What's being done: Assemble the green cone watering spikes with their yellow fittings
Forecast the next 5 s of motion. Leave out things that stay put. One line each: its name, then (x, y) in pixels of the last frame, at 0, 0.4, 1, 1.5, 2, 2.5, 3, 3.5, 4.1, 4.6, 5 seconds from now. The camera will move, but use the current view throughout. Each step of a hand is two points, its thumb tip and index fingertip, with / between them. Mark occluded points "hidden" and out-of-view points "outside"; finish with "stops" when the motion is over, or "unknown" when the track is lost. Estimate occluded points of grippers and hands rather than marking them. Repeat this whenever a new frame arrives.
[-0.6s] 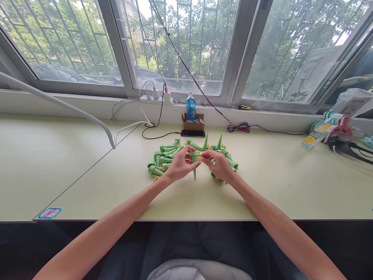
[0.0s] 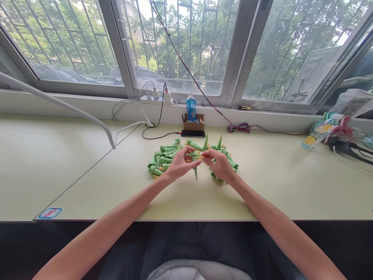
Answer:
right hand: (203, 158)/(201, 158) (203, 158)/(201, 158) (203, 157)/(203, 160) (203, 156)/(207, 166) (202, 159)/(202, 161) (204, 156)/(210, 166) (203, 159)/(203, 162) (204, 156)/(211, 166) (203, 158)/(208, 166) (202, 159)/(204, 163) (202, 159)/(203, 162)

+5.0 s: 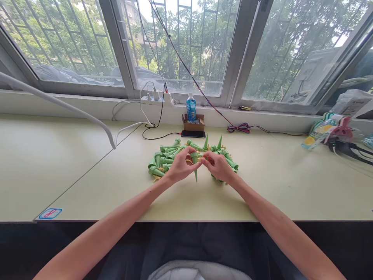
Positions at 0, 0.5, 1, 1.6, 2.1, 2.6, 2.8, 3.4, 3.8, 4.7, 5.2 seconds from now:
right hand: (202, 159)/(203, 162) (203, 158)/(209, 167) (203, 158)/(209, 167) (203, 158)/(210, 166) (203, 159)/(209, 166) (202, 160)/(205, 164) (203, 158)/(209, 166) (203, 159)/(207, 165) (203, 158)/(206, 164) (202, 159)/(204, 163) (204, 158)/(210, 166)

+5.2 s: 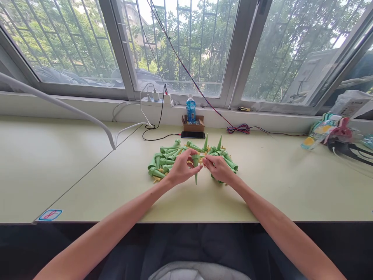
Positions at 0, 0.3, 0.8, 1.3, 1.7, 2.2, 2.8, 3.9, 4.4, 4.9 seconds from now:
small yellow fitting: (201, 161) (200, 161) (200, 161) (201, 161) (201, 161) (199, 167) (201, 171) (200, 171) (200, 171) hidden
left hand: (202, 166)/(198, 157) (202, 164)/(198, 156) (202, 165)/(198, 157) (202, 166)/(199, 157) (201, 165)/(198, 157) (199, 170)/(197, 163) (201, 172)/(200, 164) (190, 154)/(191, 156) (197, 161)/(197, 163) (195, 159)/(195, 163)
right hand: (204, 159)/(210, 167) (203, 160)/(204, 164) (204, 161)/(208, 166) (204, 160)/(208, 167) (204, 157)/(209, 167) (206, 155)/(211, 165) (205, 155)/(211, 165) (207, 154)/(212, 163) (208, 157)/(210, 162) (203, 165)/(199, 161)

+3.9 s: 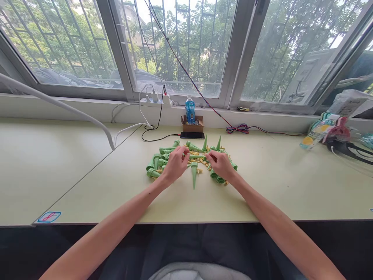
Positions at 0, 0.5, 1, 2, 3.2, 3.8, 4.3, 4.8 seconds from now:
green cone watering spike: (194, 174) (194, 175) (196, 168) (204, 145) (198, 143) hidden hidden hidden
left hand: (189, 154)/(190, 156) (196, 161)/(196, 163) (194, 159)/(195, 163) (197, 164)/(195, 170) (200, 172)/(199, 178) stops
right hand: (207, 155)/(212, 163) (207, 157)/(209, 162) (202, 166)/(199, 161) (207, 148)/(206, 149) (193, 138)/(195, 142) (196, 135)/(195, 138) (187, 145)/(186, 144) (188, 141)/(185, 142)

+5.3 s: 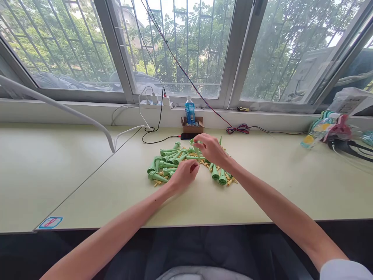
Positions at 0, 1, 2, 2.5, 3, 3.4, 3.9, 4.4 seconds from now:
green cone watering spike: (194, 143) (198, 167) (197, 175) stops
left hand: (198, 166)/(195, 172) (202, 165)/(201, 157) (201, 173)/(199, 165) (198, 162)/(197, 162) (197, 163)/(197, 163) (197, 161)/(196, 162) (197, 158)/(197, 163) (198, 158)/(198, 163)
right hand: (195, 144)/(194, 145) (200, 157)/(199, 156) (203, 160)/(204, 163) (202, 162)/(204, 165) (203, 162)/(204, 165) (204, 158)/(203, 161) (200, 158)/(200, 159) (201, 157)/(198, 159)

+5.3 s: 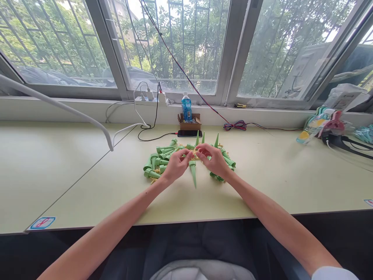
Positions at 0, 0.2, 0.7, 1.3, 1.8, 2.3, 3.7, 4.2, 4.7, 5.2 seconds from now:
green cone watering spike: (194, 173) (194, 173) (194, 173) (194, 173) (193, 174) (195, 174) (192, 166) stops
left hand: (195, 153)/(193, 159) (194, 152)/(193, 160) (194, 152)/(193, 160) (193, 158)/(193, 160) (193, 162)/(194, 163) (193, 161)/(192, 163) (192, 154)/(192, 155) stops
right hand: (197, 153)/(195, 150) (195, 155)/(194, 154) (196, 154)/(197, 158) (199, 151)/(202, 156) (199, 151)/(201, 156) (199, 152)/(201, 157) (196, 157)/(201, 163) stops

